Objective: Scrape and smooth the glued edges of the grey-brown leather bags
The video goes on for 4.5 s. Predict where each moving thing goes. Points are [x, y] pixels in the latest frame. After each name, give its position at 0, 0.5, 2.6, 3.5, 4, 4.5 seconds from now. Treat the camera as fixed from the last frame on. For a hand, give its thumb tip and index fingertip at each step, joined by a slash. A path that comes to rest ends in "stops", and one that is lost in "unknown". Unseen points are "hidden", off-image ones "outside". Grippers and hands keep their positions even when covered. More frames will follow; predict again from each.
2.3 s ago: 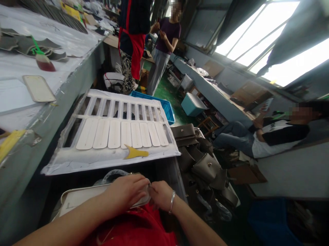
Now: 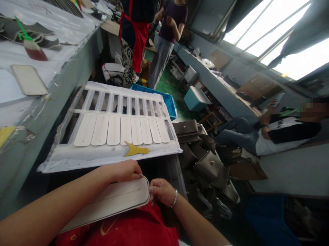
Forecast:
grey-brown leather bag with white base: [108, 201] [109, 200] [104, 204] [113, 210] [109, 203] [108, 207]
left hand: [139, 178]/[140, 182] [139, 178]/[140, 182] [63, 205]/[77, 187] [137, 193]/[140, 192] [131, 190]/[139, 185] [113, 195]/[125, 190]
right hand: [149, 189]/[151, 191] [150, 188]/[151, 192] [145, 190]/[151, 192] [145, 185]/[147, 187] [141, 185]/[143, 182] [135, 185]/[129, 181]

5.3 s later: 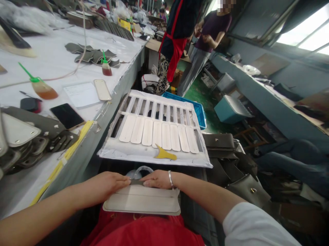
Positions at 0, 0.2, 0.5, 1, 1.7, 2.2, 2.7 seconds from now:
grey-brown leather bag with white base: [142, 198] [142, 199] [141, 199] [146, 199] [146, 204] [146, 205] [144, 200]
left hand: [122, 189]/[134, 184] [118, 189]/[132, 186] [118, 189]/[130, 185] [113, 191]/[126, 185] [157, 219]/[163, 208] [168, 213]/[168, 215] [167, 208]/[167, 208]
right hand: [145, 185]/[138, 183] [138, 184]/[133, 183] [128, 183]/[123, 183] [129, 186]/[124, 187] [187, 220]/[185, 206] [181, 218]/[178, 220] unknown

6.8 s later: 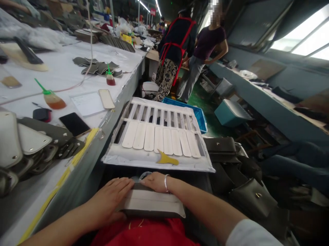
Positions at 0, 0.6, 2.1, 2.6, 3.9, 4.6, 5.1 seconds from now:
grey-brown leather bag with white base: [149, 202] [154, 202] [149, 202] [154, 202] [162, 201] [159, 204] [163, 205]
yellow plastic scraper: [166, 159] [166, 159] [170, 161] [174, 158] [183, 196] [184, 200] [189, 205]
left hand: [120, 213]/[134, 184] [125, 213]/[137, 186] [163, 220]/[168, 192] [169, 222]/[173, 189] [183, 172]/[188, 193] [183, 186]/[180, 192] [180, 220]/[185, 185]
right hand: [142, 182]/[145, 192] [147, 189]/[141, 186] [172, 175]/[172, 169] [181, 167]/[178, 163] [185, 182]/[187, 188] [181, 184]/[183, 188] [188, 186]/[191, 193]

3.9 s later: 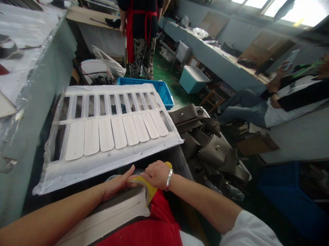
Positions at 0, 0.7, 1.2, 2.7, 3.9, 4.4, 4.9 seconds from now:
grey-brown leather bag with white base: [108, 217] [108, 220] [111, 220] [116, 203] hidden hidden [117, 207]
yellow plastic scraper: [149, 184] [150, 188] [156, 190] [152, 181] [150, 185] [151, 187] [153, 190]
left hand: [135, 165]/[148, 184] [138, 181]/[141, 185] [137, 223]/[142, 178] [132, 165]/[137, 169] unknown

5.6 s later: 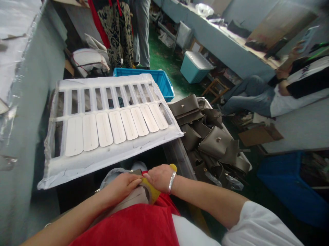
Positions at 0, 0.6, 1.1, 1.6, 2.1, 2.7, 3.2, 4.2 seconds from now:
grey-brown leather bag with white base: [116, 206] [112, 209] [114, 208] [112, 218] [111, 219] [113, 215] [111, 214] [109, 210]
yellow plastic scraper: [154, 189] [156, 192] [155, 192] [157, 206] [172, 204] [172, 172] [151, 162] [146, 165]
left hand: [143, 179]/[147, 183] [142, 186]/[147, 179] [144, 182]/[149, 177] [146, 196]/[146, 184] [145, 188]/[147, 186] [142, 185]/[146, 186] [143, 184]/[143, 189] [140, 182]/[144, 184]
right hand: [144, 175]/[151, 178] [147, 179]/[153, 182] [146, 177]/[153, 182] [150, 192]/[158, 197] [167, 193]/[172, 202] [172, 155]/[162, 172] [152, 146]/[142, 164] [144, 148]/[135, 168]

